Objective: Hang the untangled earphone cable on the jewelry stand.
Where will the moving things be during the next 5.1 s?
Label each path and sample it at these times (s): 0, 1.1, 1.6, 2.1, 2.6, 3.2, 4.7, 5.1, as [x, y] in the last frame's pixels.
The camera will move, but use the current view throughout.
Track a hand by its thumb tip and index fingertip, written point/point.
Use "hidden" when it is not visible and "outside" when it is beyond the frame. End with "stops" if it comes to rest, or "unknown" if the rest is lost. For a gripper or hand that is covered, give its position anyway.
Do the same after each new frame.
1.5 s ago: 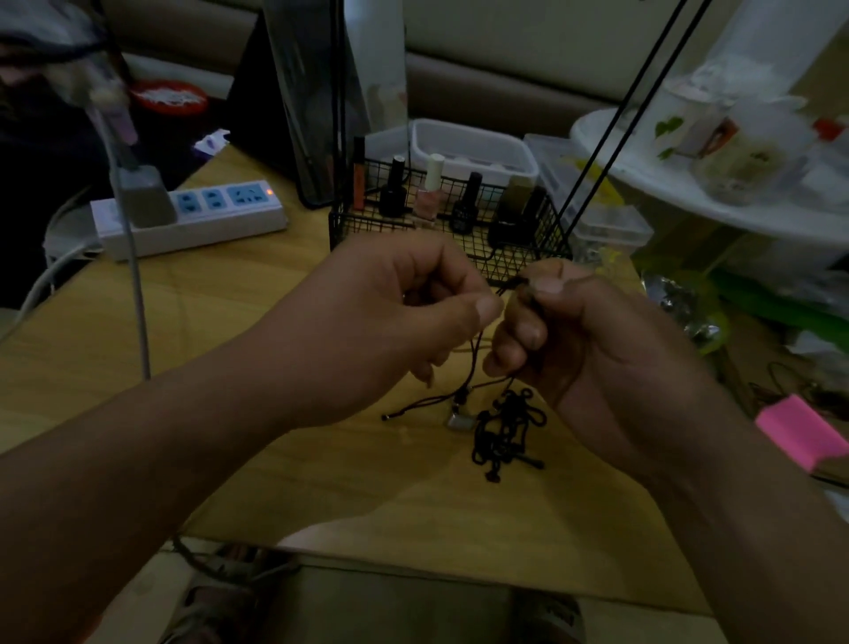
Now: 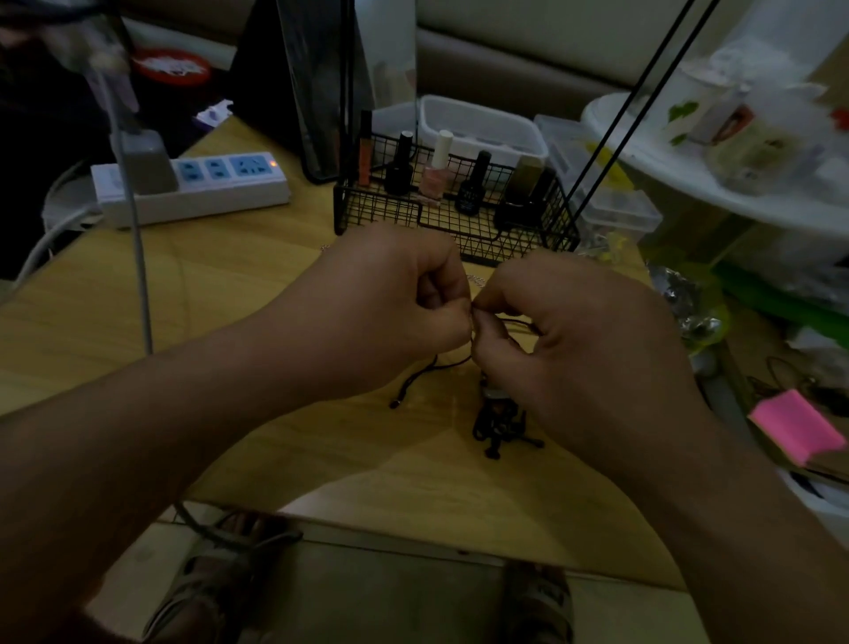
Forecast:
black cord necklace with silver pendant: [475, 356] [472, 361] [467, 352] [463, 347] [455, 348] [502, 333] [360, 350] [360, 350]
black earphone-like cord with dark pendant: [501, 425] [501, 425] [501, 425] [501, 425] [501, 425] [501, 425] [568, 448] [598, 376]
left hand: [474, 319]/[468, 319] [473, 305]/[468, 309] [463, 305]/[456, 310] [463, 305]/[448, 309] [446, 308]/[439, 313] [420, 270]/[428, 276] [556, 420]/[549, 423] [547, 407]/[564, 407]
right hand: [479, 314]/[486, 321] [490, 308]/[498, 317] [480, 298]/[474, 299] [477, 293]/[462, 303] [499, 282]/[464, 326] [619, 181]/[568, 160] [609, 380]/[604, 383] [799, 249]/[784, 271]

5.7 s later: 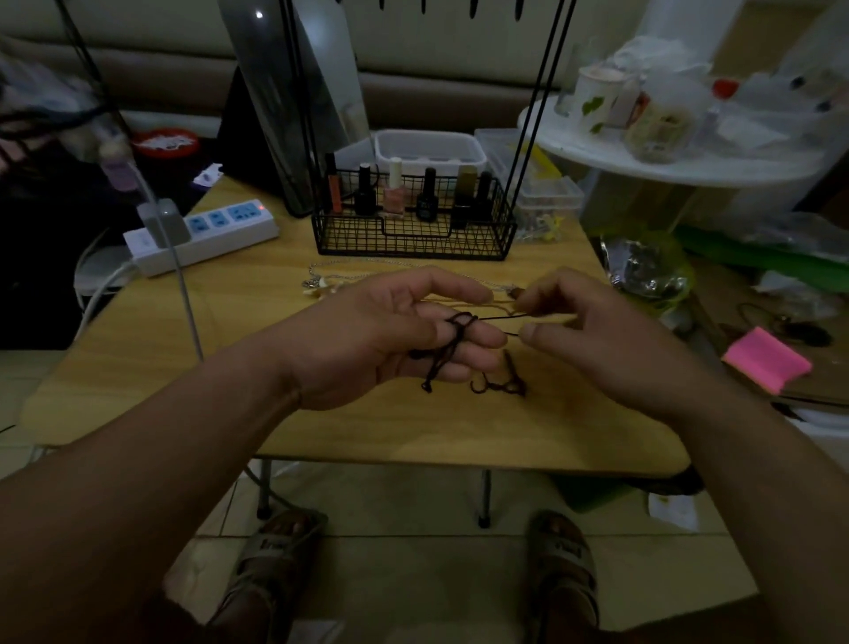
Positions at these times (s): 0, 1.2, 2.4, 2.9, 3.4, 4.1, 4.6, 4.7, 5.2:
black earphone-like cord with dark pendant: [464, 339] [464, 344] [471, 343] [470, 352] [453, 341] [446, 335] stops
left hand: [447, 336]/[483, 306] [430, 256]/[430, 270] [469, 309]/[465, 323] [465, 307]/[463, 313] [441, 292]/[440, 291] [436, 272]/[447, 260] [418, 240]/[410, 249] [419, 239]/[408, 253] [436, 256]/[426, 279]
right hand: [520, 325]/[516, 310] [493, 289]/[474, 301] [490, 294]/[482, 300] [494, 292]/[484, 308] [478, 304]/[471, 305] [463, 313]/[452, 292] [479, 295]/[469, 297] [495, 274]/[484, 282] [445, 296]/[446, 279]

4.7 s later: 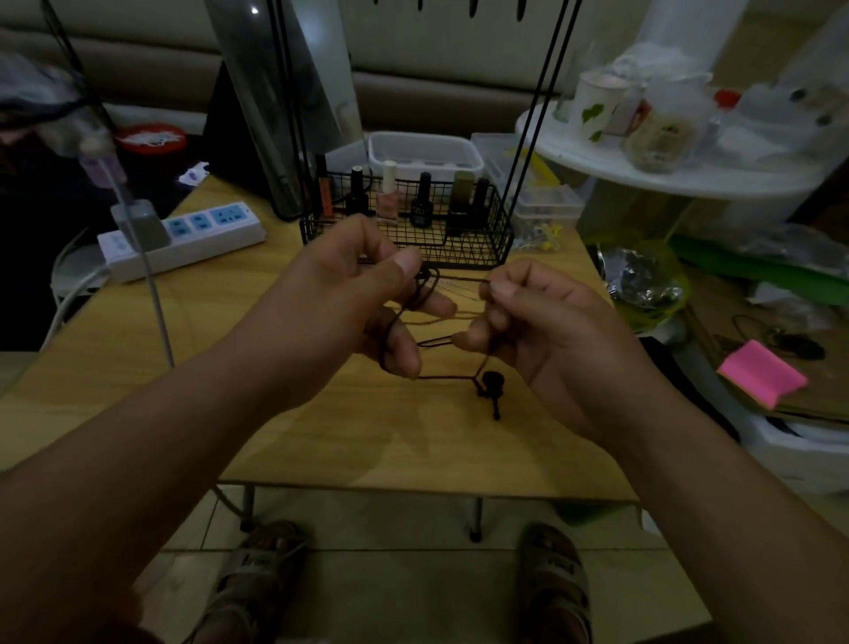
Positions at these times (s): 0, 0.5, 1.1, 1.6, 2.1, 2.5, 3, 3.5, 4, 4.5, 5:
black earphone-like cord with dark pendant: [444, 352] [442, 354] [459, 365] [472, 374] [460, 376] [453, 377] [456, 373] [446, 373] [452, 370] [465, 386] [475, 362]
left hand: [412, 253]/[399, 267] [430, 271]/[418, 293] [435, 318]/[442, 325] [453, 321]/[451, 330] [444, 321]/[443, 332] [438, 319]/[442, 329] [451, 331]/[450, 337] [428, 305]/[434, 314] [446, 324]/[439, 333] [376, 269]/[383, 285] [403, 377]/[408, 357]
right hand: [492, 290]/[480, 298] [439, 313]/[440, 294] [500, 264]/[500, 295] [485, 282]/[480, 301] [462, 317]/[451, 309] [466, 320]/[467, 321] [458, 329]/[466, 329] [468, 312]/[474, 316] [476, 308]/[480, 285] [521, 304]/[511, 275] [507, 218]/[484, 206]

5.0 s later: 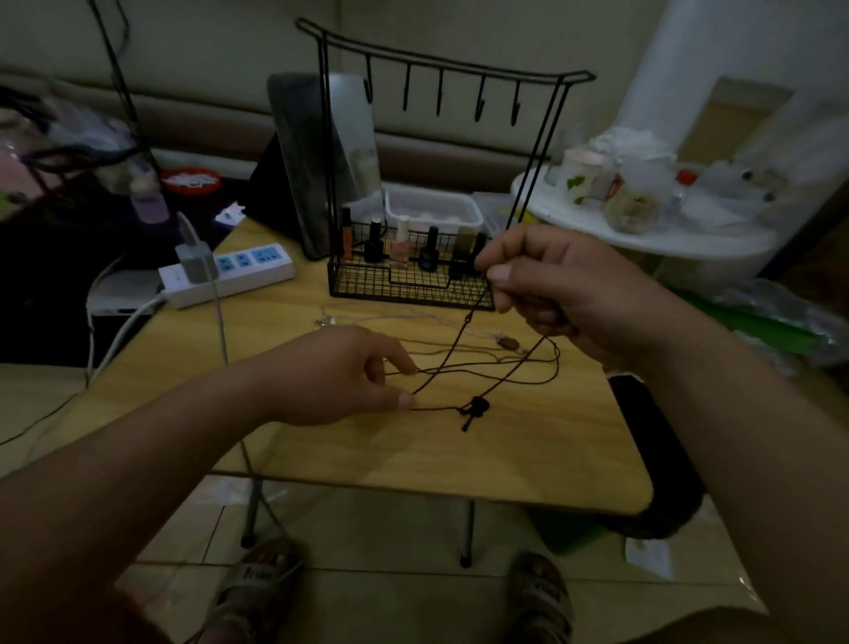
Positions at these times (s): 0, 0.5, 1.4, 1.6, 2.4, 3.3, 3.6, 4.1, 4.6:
black cord necklace with silver pendant: [471, 369] [471, 369] [471, 369] [471, 369] [471, 369] [494, 374] [485, 371] [447, 322] [469, 275]
black earphone-like cord with dark pendant: [471, 385] [465, 389] [423, 221] [419, 265] [409, 252] [405, 270] stops
left hand: [413, 396]/[417, 380] [368, 299]/[365, 328] [352, 54]/[348, 74] [353, 112]/[349, 132] [352, 155]/[366, 168] [480, 349]/[467, 352] [489, 342]/[477, 334] [439, 185]/[444, 186] [409, 59]/[406, 116]
right hand: [498, 277]/[481, 268] [542, 257]/[524, 243] [542, 90]/[534, 116] [522, 141]/[518, 171] [512, 171]/[483, 195] [488, 355]/[492, 357] [495, 330]/[498, 334] [516, 182]/[498, 208] [535, 97]/[531, 136]

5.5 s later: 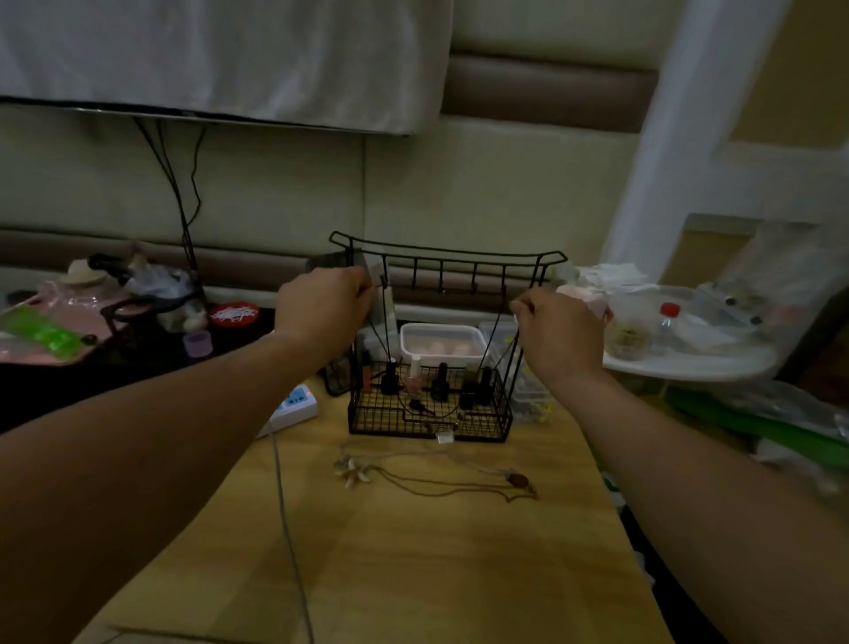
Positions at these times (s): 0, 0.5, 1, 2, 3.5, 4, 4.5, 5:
black cord necklace with silver pendant: [444, 405] [440, 381] [438, 400] [442, 404] [442, 404] [442, 404] hidden hidden
brown cord necklace with starfish pendant: [414, 486] [414, 486] [414, 486] [477, 544] [441, 375] [436, 387] [425, 408] [423, 408]
silver chain with brown oval pendant: [431, 454] [431, 454] [431, 454] [431, 454] [431, 454] [431, 454] [431, 454] [447, 469]
left hand: [373, 282]/[361, 293] [362, 308]/[368, 317] [372, 329]/[377, 333] [468, 502]/[465, 507] [390, 261]/[383, 267] [371, 289]/[367, 292] [407, 374]/[394, 381] [431, 461]/[438, 439]
right hand: [520, 294]/[519, 303] [519, 337]/[504, 350] [503, 359]/[499, 358] [468, 537]/[463, 499] [529, 273]/[524, 288] [516, 293]/[508, 298] [496, 385]/[500, 390] [469, 463]/[475, 467]

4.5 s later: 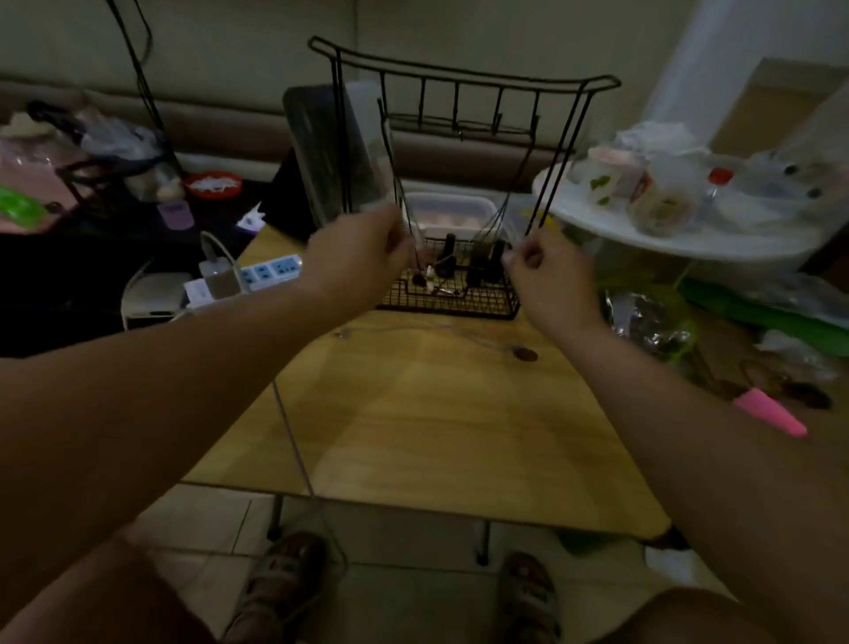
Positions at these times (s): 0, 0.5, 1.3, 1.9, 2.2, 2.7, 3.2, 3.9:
silver chain with brown oval pendant: [435, 329] [457, 331] [527, 408] [697, 490] [546, 379] [471, 184] [430, 225] [420, 224]
left hand: [412, 234]/[396, 242] [436, 334]/[444, 312] [471, 233]/[470, 243] [478, 153]/[482, 171] [425, 128]/[415, 154] [379, 48]/[380, 62] [356, 94]/[332, 91] [354, 112]/[344, 115]
right hand: [513, 251]/[517, 258] [476, 337]/[482, 341] [478, 284]/[473, 275] [508, 184]/[488, 207] [552, 106]/[528, 146] [567, 77]/[556, 105] [548, 127]/[546, 144] [548, 140]/[527, 150]

